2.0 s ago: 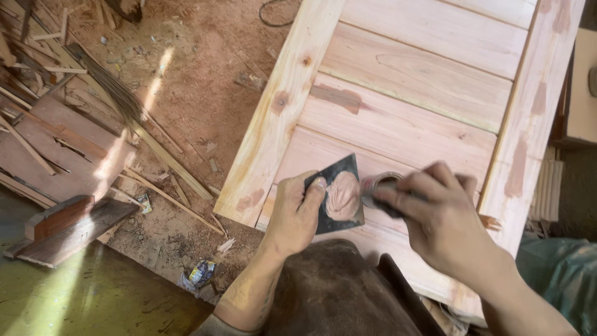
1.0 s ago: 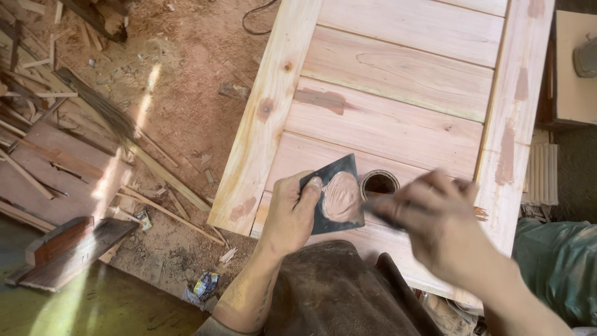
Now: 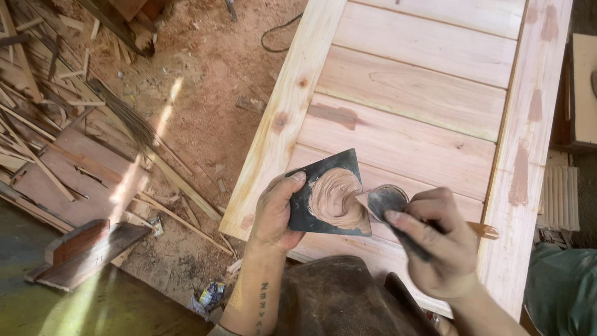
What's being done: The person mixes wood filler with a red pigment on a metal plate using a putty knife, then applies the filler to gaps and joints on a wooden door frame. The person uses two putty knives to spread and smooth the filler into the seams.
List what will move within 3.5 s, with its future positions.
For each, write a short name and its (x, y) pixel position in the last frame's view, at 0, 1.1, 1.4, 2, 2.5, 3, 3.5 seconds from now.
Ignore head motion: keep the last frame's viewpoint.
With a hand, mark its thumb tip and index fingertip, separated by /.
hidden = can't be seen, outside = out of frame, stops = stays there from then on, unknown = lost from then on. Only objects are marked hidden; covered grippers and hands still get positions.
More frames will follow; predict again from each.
square metal scraper plate: (327, 194) (347, 186) (341, 184) (352, 195) (367, 200) (358, 177) (378, 190)
dark metal putty scraper: (401, 218) (418, 207) (402, 224) (443, 201) (403, 232) (397, 226) (408, 190)
left hand: (299, 178)/(317, 173) (320, 172)/(333, 169) (314, 170)/(328, 167) (331, 176)/(348, 174) (351, 183)/(366, 182) (342, 161)/(361, 160) (359, 170)/(372, 171)
right hand: (391, 228)/(388, 216) (421, 223)/(412, 216) (401, 241)/(392, 229) (454, 189)/(444, 179) (408, 202)/(393, 194) (411, 200)/(397, 197) (411, 166)/(387, 169)

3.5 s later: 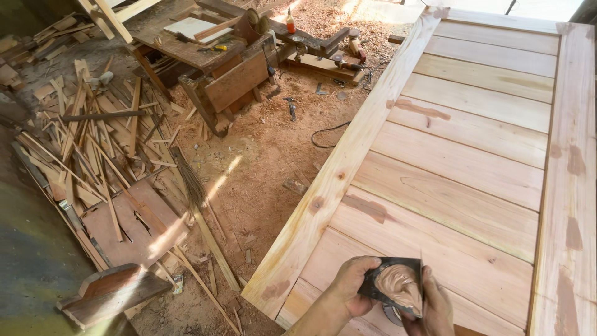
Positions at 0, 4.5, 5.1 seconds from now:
square metal scraper plate: (393, 284) (360, 245) (369, 267)
dark metal putty scraper: (423, 289) (444, 293) (487, 313)
left hand: (377, 261)/(389, 264) (342, 232)/(359, 228) (348, 246)/(364, 241)
right hand: (426, 266)/(403, 264) (453, 286)/(456, 284) (489, 299)/(503, 278)

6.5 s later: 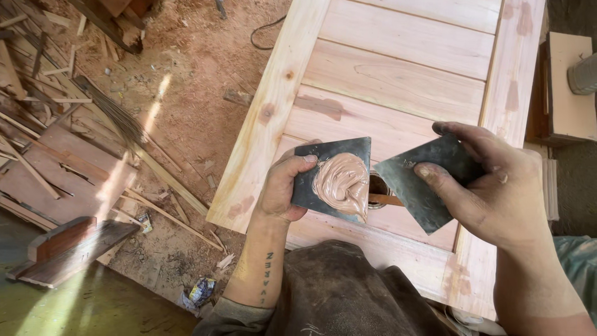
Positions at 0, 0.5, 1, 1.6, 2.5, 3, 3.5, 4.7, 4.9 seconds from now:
square metal scraper plate: (333, 177) (337, 187) (337, 187) (344, 183) (325, 175) (334, 177) (340, 184) (354, 188) (358, 190)
dark metal putty scraper: (431, 181) (418, 181) (410, 203) (410, 199) (357, 186) (369, 179) (383, 180) (399, 204) (395, 217)
left hand: (311, 158)/(325, 144) (315, 168)/(329, 152) (318, 171)/(328, 160) (330, 176)/(337, 164) (312, 160)/(319, 170) (320, 163)/(328, 167) (329, 170)/(339, 177) (345, 174)/(357, 175) (348, 177)/(358, 179)
right hand: (423, 168)/(438, 129) (408, 173)/(420, 138) (400, 194)/(410, 166) (402, 190)/(405, 166) (372, 179)/(357, 178) (379, 189)/(362, 179) (404, 200)/(376, 185) (410, 213)/(388, 202) (415, 221)/(386, 203)

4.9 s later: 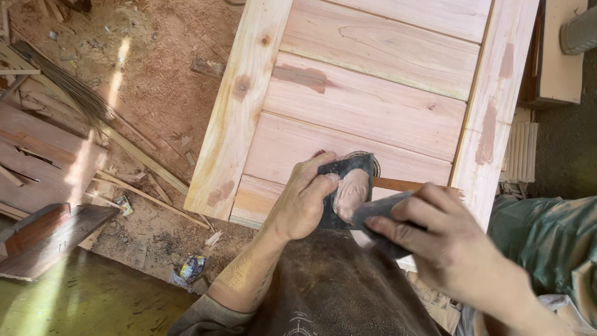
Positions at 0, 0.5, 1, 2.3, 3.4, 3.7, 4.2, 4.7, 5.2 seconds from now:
square metal scraper plate: (345, 191) (352, 194) (357, 198) (355, 180) (352, 197) (355, 189) (358, 186) (396, 199) (391, 199)
dark metal putty scraper: (387, 224) (393, 230) (395, 231) (391, 181) (406, 219) (431, 225) (428, 237) (470, 229) (431, 241)
left hand: (334, 178)/(345, 177) (341, 181)/(352, 181) (346, 186)/(355, 189) (346, 158)/(347, 148) (335, 179)/(341, 162) (329, 167)/(349, 155) (338, 164)/(363, 161) (380, 181)/(402, 171) (376, 182)/(395, 169)
right hand: (408, 226)/(377, 209) (410, 225)/(381, 214) (419, 240)/(389, 216) (392, 186)/(387, 171) (425, 236)/(402, 217) (423, 225)/(422, 216) (402, 253)/(406, 235) (487, 216)/(462, 197) (441, 222)/(433, 205)

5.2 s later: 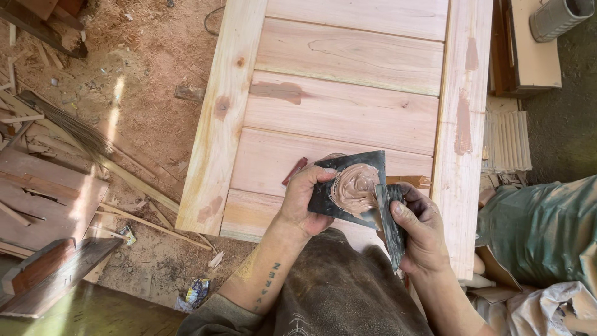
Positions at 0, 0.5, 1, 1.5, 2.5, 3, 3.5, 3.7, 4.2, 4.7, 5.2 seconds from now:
square metal scraper plate: (348, 188) (348, 185) (347, 172) (347, 171) (377, 190) (390, 189) (387, 183) (386, 180) (377, 171) (366, 167) (356, 154)
dark metal putty scraper: (391, 225) (391, 232) (396, 225) (389, 220) (435, 186) (426, 188) (413, 189) (407, 191) (398, 190) (390, 196) (469, 164)
left hand: (331, 173)/(349, 159) (329, 169)/(345, 160) (324, 163)/(337, 148) (330, 164)/(335, 162) (365, 172)/(379, 168) (387, 169)/(382, 180) (392, 158)/(389, 167) (391, 154)/(382, 165) (378, 143)/(374, 160) (358, 147)/(346, 145) (331, 147)/(353, 132)
right hand: (396, 204)/(391, 190) (392, 214)/(390, 203) (395, 207)/(398, 196) (400, 220)/(412, 211) (433, 172)/(452, 152) (425, 172)/(439, 156) (412, 174)/(426, 159) (406, 175)/(420, 161) (396, 176)/(410, 161) (388, 187)/(398, 169) (482, 172)/(495, 169)

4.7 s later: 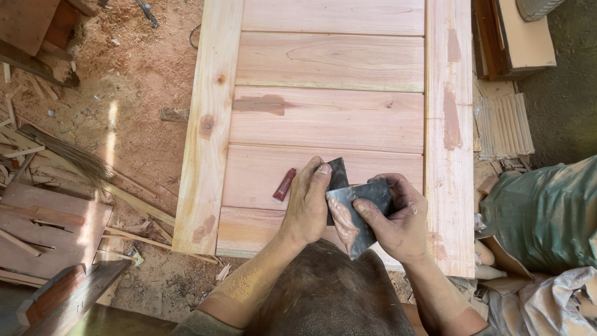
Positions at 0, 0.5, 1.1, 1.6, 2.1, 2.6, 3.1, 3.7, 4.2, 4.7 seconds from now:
square metal scraper plate: (336, 185) (321, 175) (329, 175) (322, 181) (318, 181) (316, 182) (312, 183) (300, 173) (304, 182) (309, 182)
dark metal putty scraper: (360, 215) (432, 178) (376, 224) (351, 225) (351, 225) (349, 224) (349, 213) (351, 219) (386, 194) (362, 221)
left hand: (322, 167)/(316, 163) (294, 171)/(317, 152) (302, 176)/(330, 146) (299, 178)/(318, 152) (294, 181)/(313, 153) (292, 182)/(309, 151) (289, 183)/(304, 152) (277, 175)/(284, 151) (289, 186)/(288, 173) (289, 185)/(287, 175)
right hand: (357, 205)/(367, 185) (445, 187)/(459, 182) (373, 234)/(397, 235) (343, 232)/(354, 230) (346, 229)/(352, 226) (341, 229)/(350, 224) (349, 215)/(351, 209) (344, 212)/(342, 196) (404, 208)/(393, 187) (374, 232)/(362, 222)

